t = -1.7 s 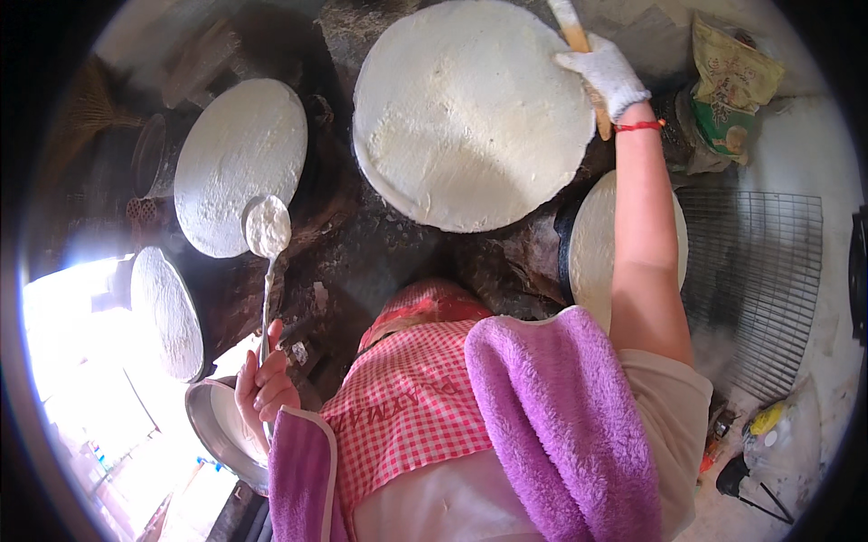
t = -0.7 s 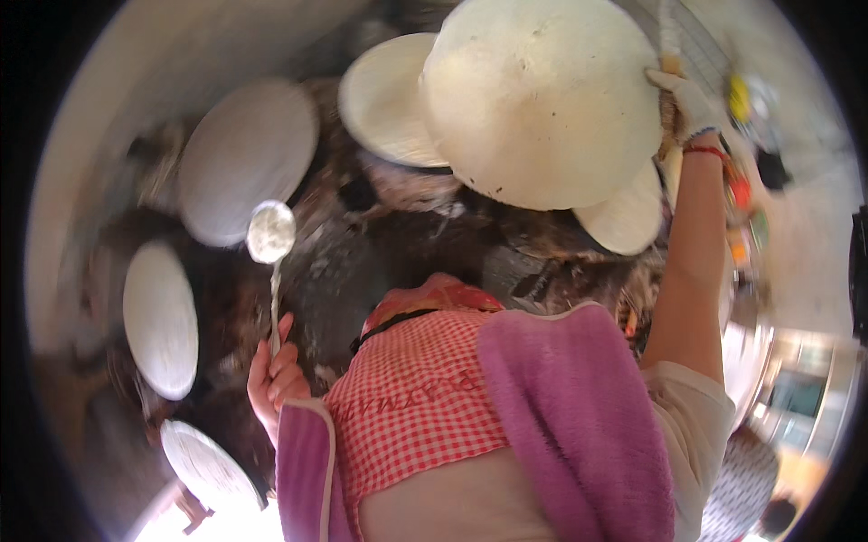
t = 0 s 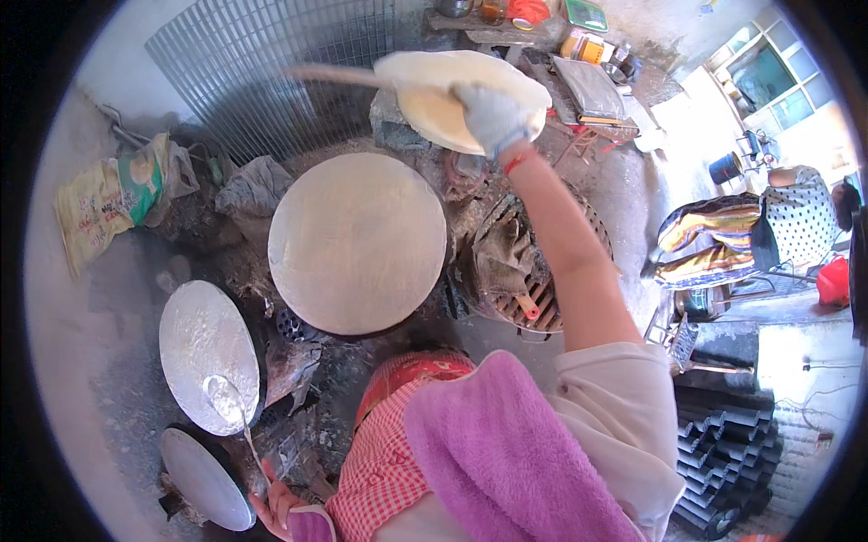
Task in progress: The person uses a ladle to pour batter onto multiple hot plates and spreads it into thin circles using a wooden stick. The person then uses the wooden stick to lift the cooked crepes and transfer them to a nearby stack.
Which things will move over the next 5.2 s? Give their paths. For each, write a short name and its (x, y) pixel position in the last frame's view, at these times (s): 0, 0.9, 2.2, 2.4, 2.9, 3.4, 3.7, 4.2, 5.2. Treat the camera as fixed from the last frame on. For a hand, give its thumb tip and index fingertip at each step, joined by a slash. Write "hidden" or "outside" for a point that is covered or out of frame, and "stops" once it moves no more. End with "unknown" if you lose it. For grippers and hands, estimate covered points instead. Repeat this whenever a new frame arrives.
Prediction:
metal ladle: (248, 436) outside outside outside outside outside outside outside (216, 521)
wooden spreading stick: (393, 83) (308, 500) outside outside outside outside outside (219, 473) (202, 456)
large cooked crepe: (458, 100) (430, 134) stops
left hand: (246, 477)/(262, 449) outside outside outside outside outside outside outside (234, 523)/(225, 519)
right hand: (467, 98)/(458, 94) (348, 475)/(326, 477) outside outside outside outside outside (261, 476)/(258, 469) (247, 472)/(235, 462)

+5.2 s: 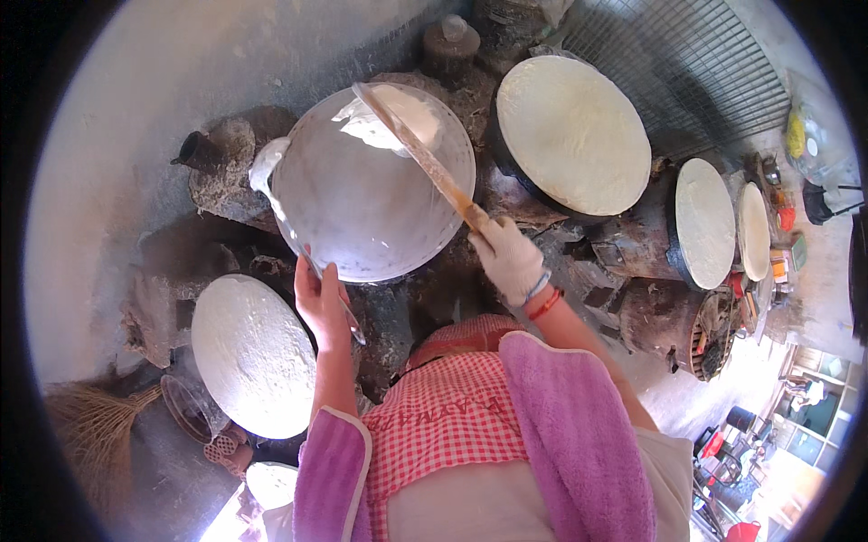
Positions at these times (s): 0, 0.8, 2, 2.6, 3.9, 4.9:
metal ladle: (294, 237) (288, 328) (341, 418) (283, 421) (286, 305) (260, 389)
wooden spreading stick: (427, 163) (395, 172) (398, 144) (425, 177) (370, 130) (334, 287)
left hand: (331, 266)/(310, 248) (302, 369)/(292, 339) (469, 479)/(417, 454) (310, 437)/(301, 410) (320, 340)/(292, 328) (296, 414)/(293, 386)
right hand: (477, 240)/(476, 215) (444, 216)/(437, 205) (428, 166)/(422, 157) (469, 200)/(458, 194) (445, 129)/(434, 120) (353, 308)/(359, 315)

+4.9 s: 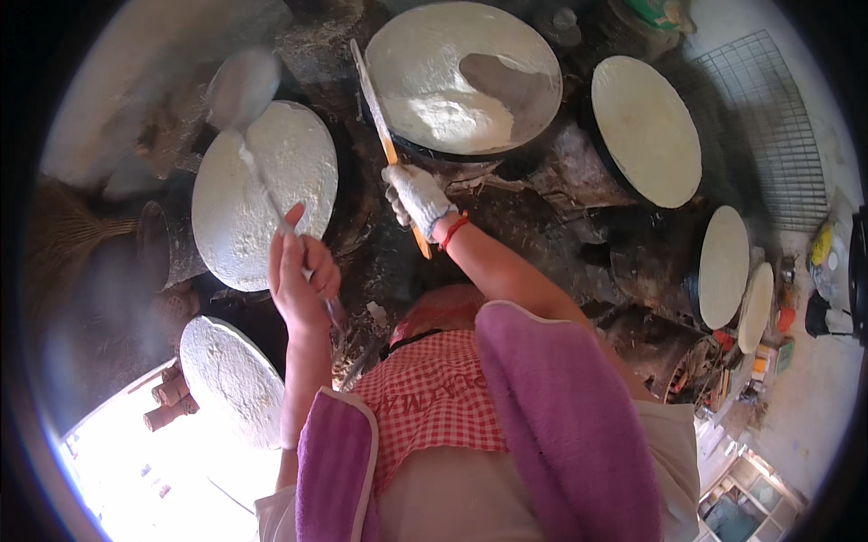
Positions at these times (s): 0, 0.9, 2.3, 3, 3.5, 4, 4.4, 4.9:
metal ladle: (266, 190) (260, 273) (407, 102) (484, 161) (354, 90) (214, 163) (232, 277) (236, 382)
wooden spreading stick: (387, 142) (534, 131) (490, 90) (485, 137) (428, 113) (425, 162) (388, 150) (334, 261)
left hand: (290, 234)/(302, 206) (279, 294)/(287, 268) (415, 121)/(420, 116) (487, 160)/(495, 159) (326, 121)/(371, 95) (191, 186)/(227, 160) (227, 331)/(244, 287) (234, 408)/(243, 379)
right hand: (394, 170)/(395, 182) (559, 188)/(562, 195) (532, 137)/(519, 131) (513, 169)/(498, 163) (485, 146)/(477, 131) (494, 212)/(488, 193) (451, 198)/(442, 177) (415, 258)/(395, 242)

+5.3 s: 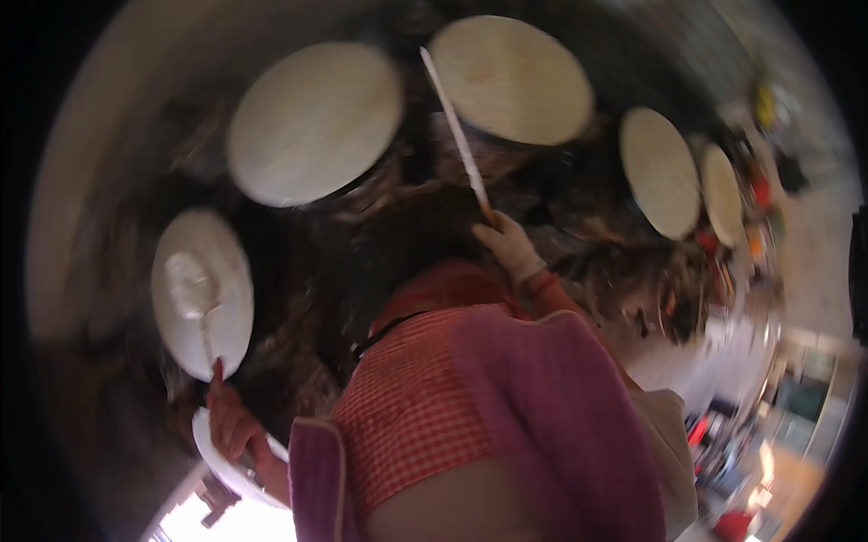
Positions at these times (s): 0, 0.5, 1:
metal ladle: (209, 346) (369, 143) (406, 131)
wooden spreading stick: (461, 142) (596, 135) (508, 96)
left hand: (221, 391)/(227, 355) (322, 185)/(372, 166) (373, 170)/(400, 160)
right hand: (484, 226)/(481, 218) (590, 177)/(595, 167) (541, 151)/(531, 131)

